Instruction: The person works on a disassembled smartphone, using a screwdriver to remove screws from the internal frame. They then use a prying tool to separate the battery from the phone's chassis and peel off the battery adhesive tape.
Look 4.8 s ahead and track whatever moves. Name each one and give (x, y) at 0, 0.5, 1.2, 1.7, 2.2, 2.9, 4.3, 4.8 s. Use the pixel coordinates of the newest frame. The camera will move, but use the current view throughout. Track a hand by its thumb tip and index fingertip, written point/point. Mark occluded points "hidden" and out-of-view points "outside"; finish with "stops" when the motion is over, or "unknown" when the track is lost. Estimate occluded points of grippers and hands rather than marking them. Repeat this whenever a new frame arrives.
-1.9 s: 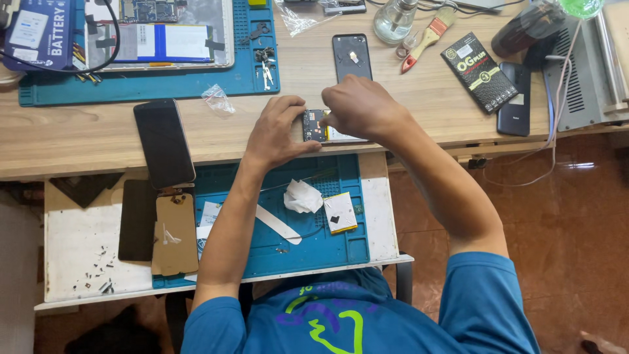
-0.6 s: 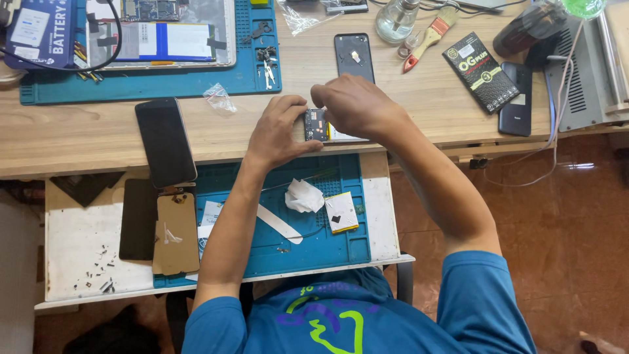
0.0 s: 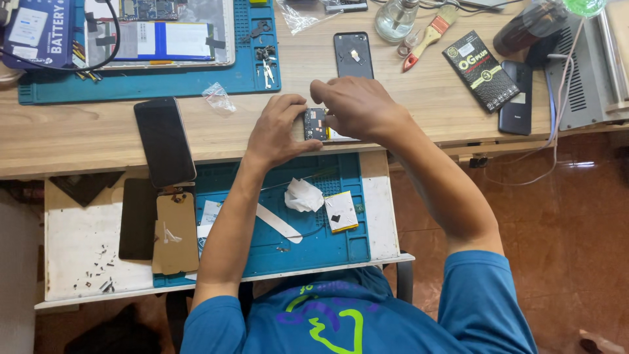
precision screwdriver with red cap: hidden (333, 114) (337, 127) (337, 129) hidden hidden (335, 126) (337, 128)
right hand: (329, 116)/(320, 100) (334, 123)/(323, 98) (344, 124)/(345, 122) (339, 125)/(343, 126) (330, 128)/(327, 119) (330, 130)/(322, 116) (339, 127)/(321, 112) (340, 133)/(327, 115)

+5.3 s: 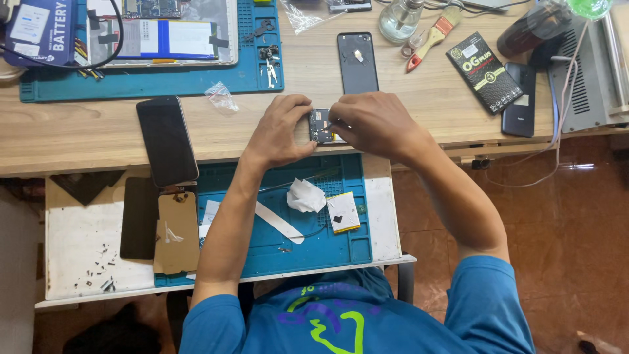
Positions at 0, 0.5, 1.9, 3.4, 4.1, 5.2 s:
right hand: (335, 126)/(339, 123) (335, 122)/(337, 123) (326, 117)/(319, 107) (333, 122)/(327, 111) (322, 123)/(322, 120) (321, 121)/(303, 104)

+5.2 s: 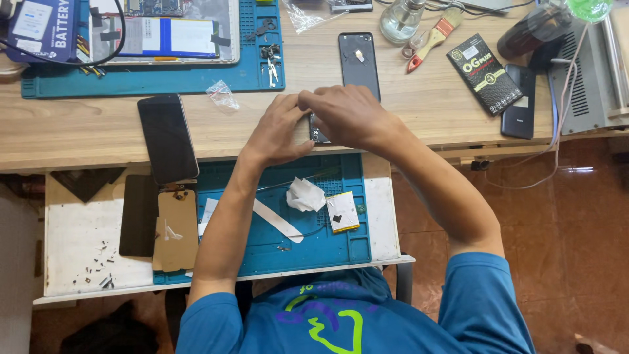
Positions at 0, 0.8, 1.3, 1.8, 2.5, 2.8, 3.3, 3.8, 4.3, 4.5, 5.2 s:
right hand: (322, 119)/(305, 102) (320, 125)/(308, 105) (317, 125)/(308, 103) (319, 123)/(308, 103) (333, 124)/(335, 121) (328, 133)/(334, 129) (331, 129)/(334, 128) (316, 130)/(313, 131) (322, 129)/(309, 113) stops

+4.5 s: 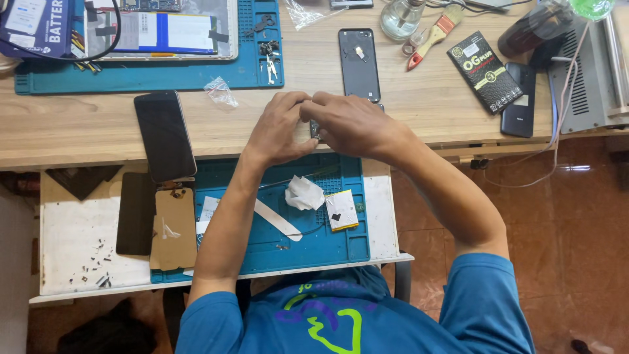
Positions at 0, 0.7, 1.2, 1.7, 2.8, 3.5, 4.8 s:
left hand: (318, 141)/(314, 113) (318, 142)/(313, 114) (320, 141)/(313, 113) (319, 142)/(313, 110) (317, 129)/(315, 121) (318, 126)/(311, 128) (318, 127)/(311, 128)
right hand: (323, 127)/(306, 113) (319, 127)/(311, 113) (322, 128)/(310, 114) (327, 130)/(314, 117) (333, 117)/(335, 114) (337, 131)/(341, 128) (335, 130)/(339, 130)

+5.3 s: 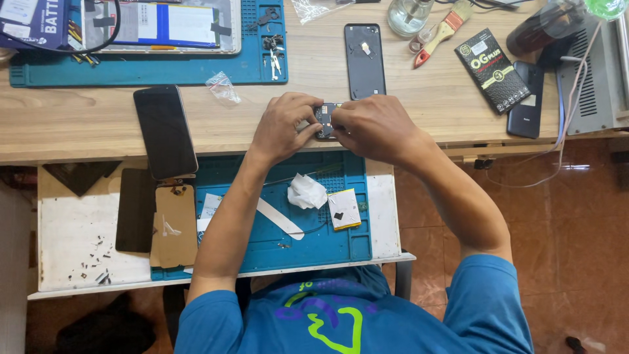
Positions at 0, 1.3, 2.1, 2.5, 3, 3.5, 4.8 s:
precision screwdriver with red cap: hidden hidden hidden hidden hidden (344, 126) (415, 69)
left hand: (321, 125)/(314, 126) (323, 126)/(313, 126) (322, 125)/(313, 127) (321, 125)/(313, 127) (322, 125)/(315, 126) (321, 122)/(316, 125) (369, 72)/(366, 69)
right hand: (338, 128)/(343, 128) (334, 124)/(326, 113) (338, 128)/(323, 115) (333, 128)/(321, 111) (341, 127)/(332, 116) (346, 130)/(343, 125) (406, 68)/(413, 64)

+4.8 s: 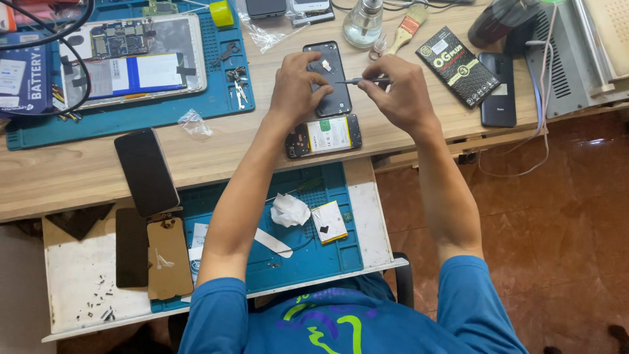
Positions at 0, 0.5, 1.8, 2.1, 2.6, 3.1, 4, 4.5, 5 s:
precision screwdriver with red cap: (368, 82) (377, 98) (370, 98) stops
left hand: (331, 88)/(329, 86) outside/(358, 314) (309, 168)/(296, 115) (303, 161)/(292, 111) (305, 164)/(294, 115) (306, 163)/(292, 113) (308, 159)/(290, 106) stops
right hand: (359, 83)/(364, 78) (371, 97)/(379, 99) (344, 84)/(304, 125) (336, 80)/(298, 121) (341, 69)/(309, 109) (343, 70)/(313, 107) (346, 78)/(315, 108) (344, 82)/(316, 110) (307, 129)/(308, 117)

